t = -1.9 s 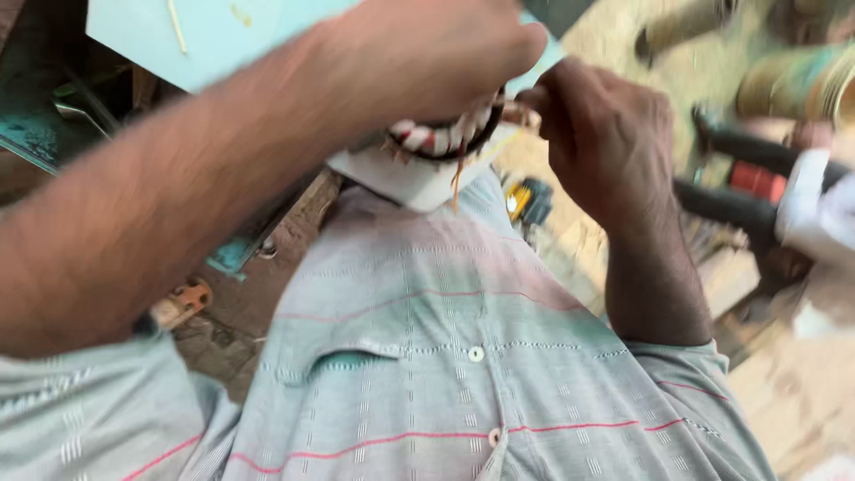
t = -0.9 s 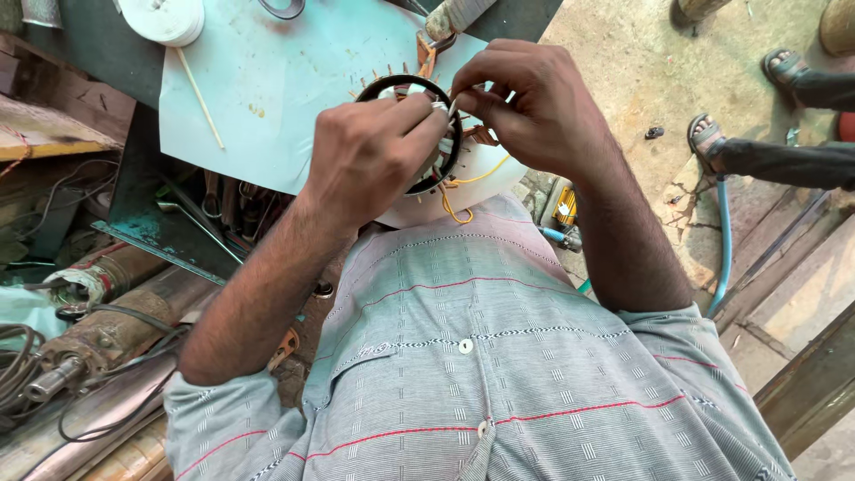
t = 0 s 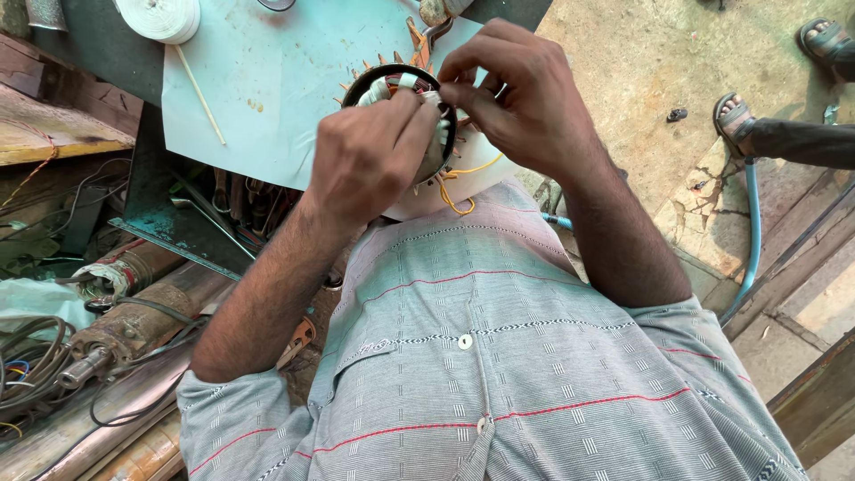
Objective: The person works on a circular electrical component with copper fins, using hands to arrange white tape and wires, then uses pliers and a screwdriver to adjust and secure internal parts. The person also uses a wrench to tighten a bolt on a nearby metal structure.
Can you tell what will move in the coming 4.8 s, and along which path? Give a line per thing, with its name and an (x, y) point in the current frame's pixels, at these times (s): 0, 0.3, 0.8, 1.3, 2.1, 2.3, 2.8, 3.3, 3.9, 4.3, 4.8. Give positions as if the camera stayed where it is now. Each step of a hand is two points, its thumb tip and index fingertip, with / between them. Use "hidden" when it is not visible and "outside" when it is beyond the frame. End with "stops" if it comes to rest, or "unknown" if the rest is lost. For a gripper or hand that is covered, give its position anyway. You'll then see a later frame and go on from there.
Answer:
orange finned motor stator: (401, 118) (399, 126) (409, 133) (412, 130) (407, 126) (419, 122) (450, 137) (460, 139) (469, 148) (469, 142) (457, 166)
white binding tape strip: (434, 99) (436, 128) (435, 96) (436, 92) (447, 108) (438, 102) (470, 138) (537, 158) (526, 164) (518, 168) (509, 173)
left hand: (428, 128)/(426, 110) (433, 127)/(421, 115) (421, 95)/(419, 83) (432, 80)/(420, 72) (410, 98)/(390, 88) (431, 107)/(419, 87) (448, 131)/(428, 131) (518, 147)/(498, 159) (507, 169)/(498, 173) (524, 190)/(504, 207) (472, 172)/(463, 175)
right hand: (447, 89)/(450, 76) (442, 146)/(457, 125) (440, 98)/(462, 91) (439, 110)/(468, 90) (500, 129)/(490, 80) (469, 119)/(448, 100) (521, 155)/(508, 157) (549, 157)/(540, 158) (593, 171)/(580, 164) (579, 166)/(572, 159) (561, 169)/(527, 179)

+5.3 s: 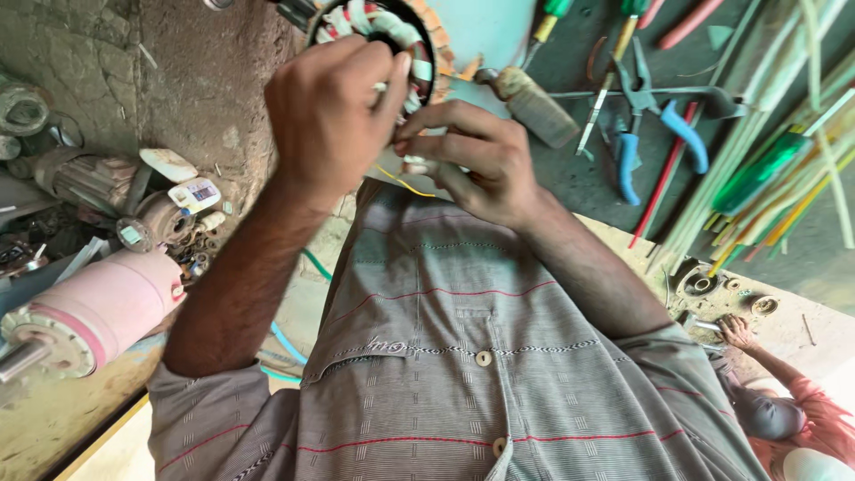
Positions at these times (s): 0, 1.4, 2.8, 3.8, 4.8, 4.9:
orange finned motor stator: (381, 47) (382, 50) outside outside outside outside
white binding tape strip: (405, 150) hidden (372, 62) (356, 14) stops
left hand: (408, 60)/(378, 86) (372, 137)/(367, 128) (368, 53)/(373, 42) (373, 19)/(352, 8) (355, 23)/(340, 15) (355, 18)/(345, 11)
right hand: (429, 160)/(407, 151) (410, 176)/(421, 163) (384, 78)/(386, 66) outside (385, 12)/outside (385, 16)/outside

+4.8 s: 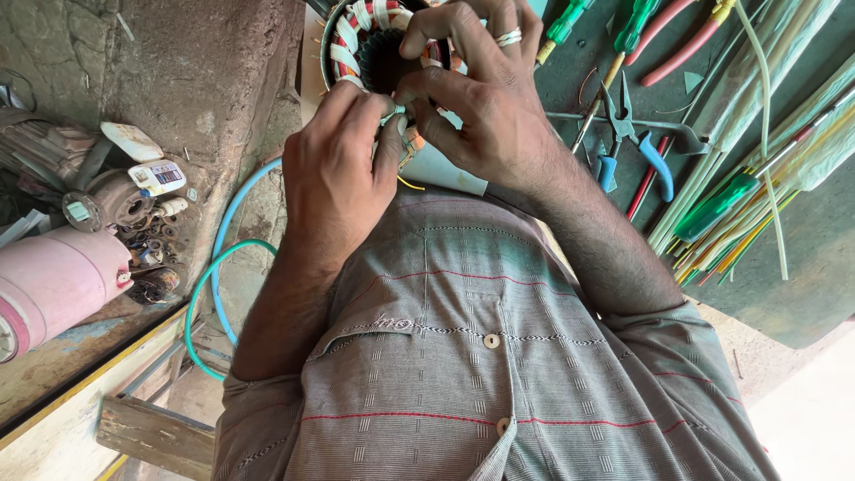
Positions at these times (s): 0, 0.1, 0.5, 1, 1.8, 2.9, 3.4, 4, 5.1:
orange finned motor stator: (387, 53) (392, 55) (389, 54) (391, 51) (396, 56) (380, 62) (389, 76) (415, 83) (385, 20)
white binding tape strip: (395, 112) (397, 113) (396, 112) (399, 108) (402, 110) (390, 121) (405, 130) hidden (443, 157)
left hand: (400, 121)/(387, 112) (401, 118)/(392, 109) (400, 122)/(387, 110) (399, 121)/(390, 112) (409, 114)/(409, 108) (366, 124)/(362, 113) (398, 145)/(390, 132) (398, 187)/(396, 202) outside/(213, 57)
right hand: (424, 111)/(409, 98) (424, 117)/(410, 101) (423, 121)/(410, 96) (426, 117)/(421, 96) (426, 116)/(441, 98) (443, 136)/(452, 111) (441, 151)/(436, 139) (468, 193)/(462, 190) (470, 224)/(482, 184)

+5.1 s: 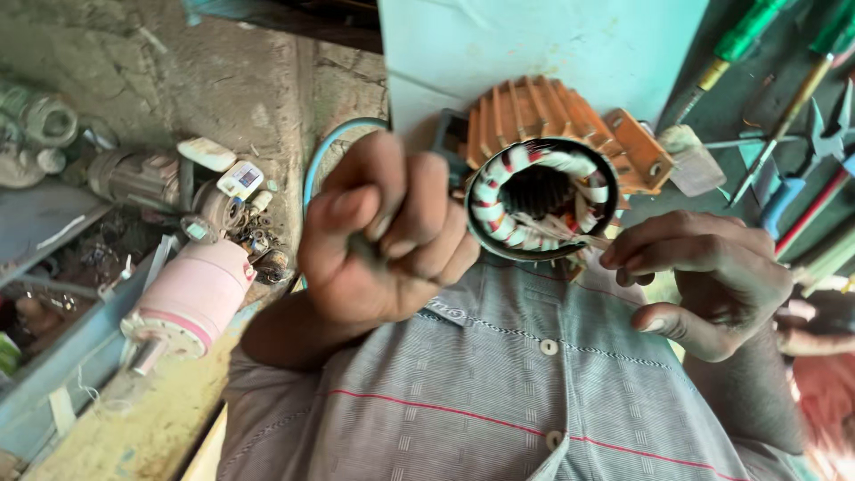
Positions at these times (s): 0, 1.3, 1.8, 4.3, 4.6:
orange finned motor stator: (545, 174) (563, 163) (578, 155) (567, 138) (581, 147)
white binding tape strip: (588, 238) (578, 257) hidden (606, 208) (603, 203)
left hand: (357, 202)/(374, 239) (564, 270)/(549, 259) (539, 269)/(537, 271) (557, 179)/(566, 174) (581, 195)/(591, 177)
right hand: (632, 327)/(638, 265) (603, 261)/(595, 259) (613, 267)/(599, 268) unknown

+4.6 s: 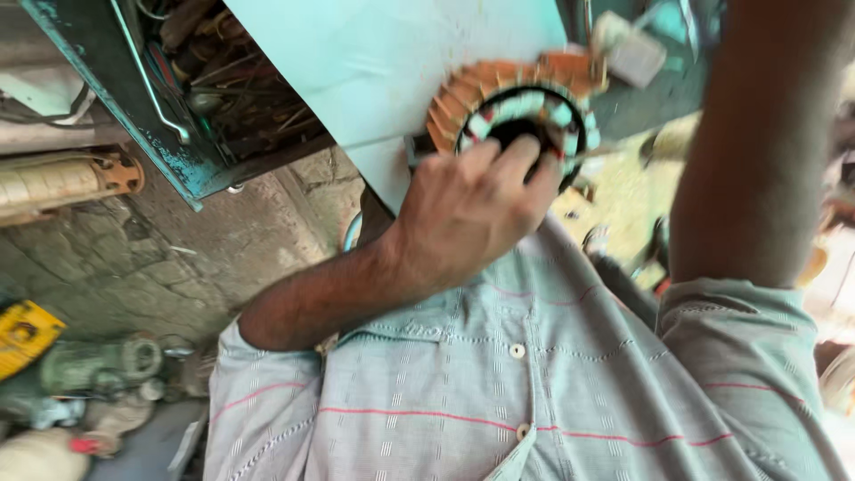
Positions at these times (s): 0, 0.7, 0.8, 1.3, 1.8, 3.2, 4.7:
orange finned motor stator: (514, 127) (548, 63) (570, 60) (545, 42) (557, 30) (563, 69) (608, 75)
white binding tape strip: (568, 158) (601, 54) (586, 64) (556, 43) (559, 41) hidden (607, 41)
large metal scissors: hidden (618, 216) (602, 225) (547, 159) (554, 143) (645, 168) (564, 163)
left hand: (545, 162)/(544, 144) (566, 71)/(553, 70) (569, 65)/(563, 61) (550, 42)/(533, 50) (553, 39)/(534, 50) (591, 50)/(557, 10) (606, 38)/(589, 31)
right hand: (587, 59)/outside (690, 290)/(592, 271) (691, 280)/(589, 283) (635, 200)/(543, 239) (633, 197)/(528, 226) (700, 244)/(598, 240) (627, 210)/(538, 248)

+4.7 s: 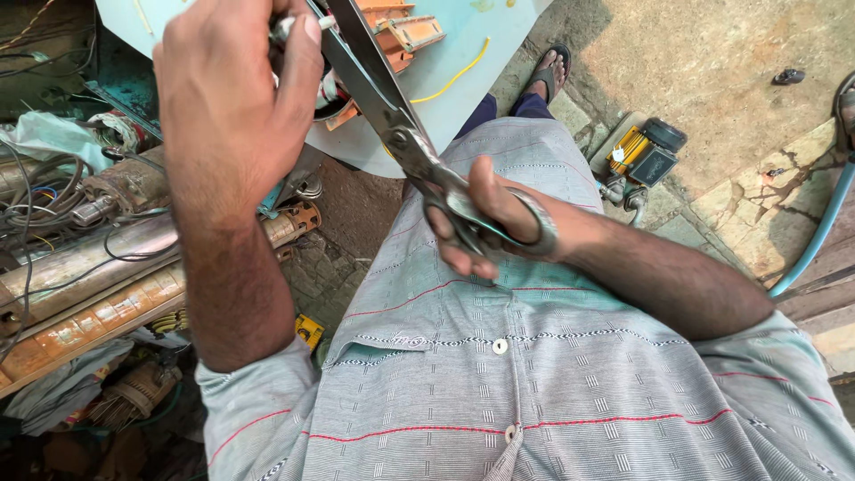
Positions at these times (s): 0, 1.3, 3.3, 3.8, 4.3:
orange finned motor stator: (361, 47) (376, 57) (240, 23) (261, 42) (251, 28)
large metal scissors: (407, 144) (393, 134) hidden hidden hidden
left hand: (305, 26)/(292, 30) (322, 31)/(313, 47) (262, 23)/outside (278, 46)/outside (277, 39)/outside
right hand: (497, 166)/(454, 236) (453, 171)/(428, 220) unknown

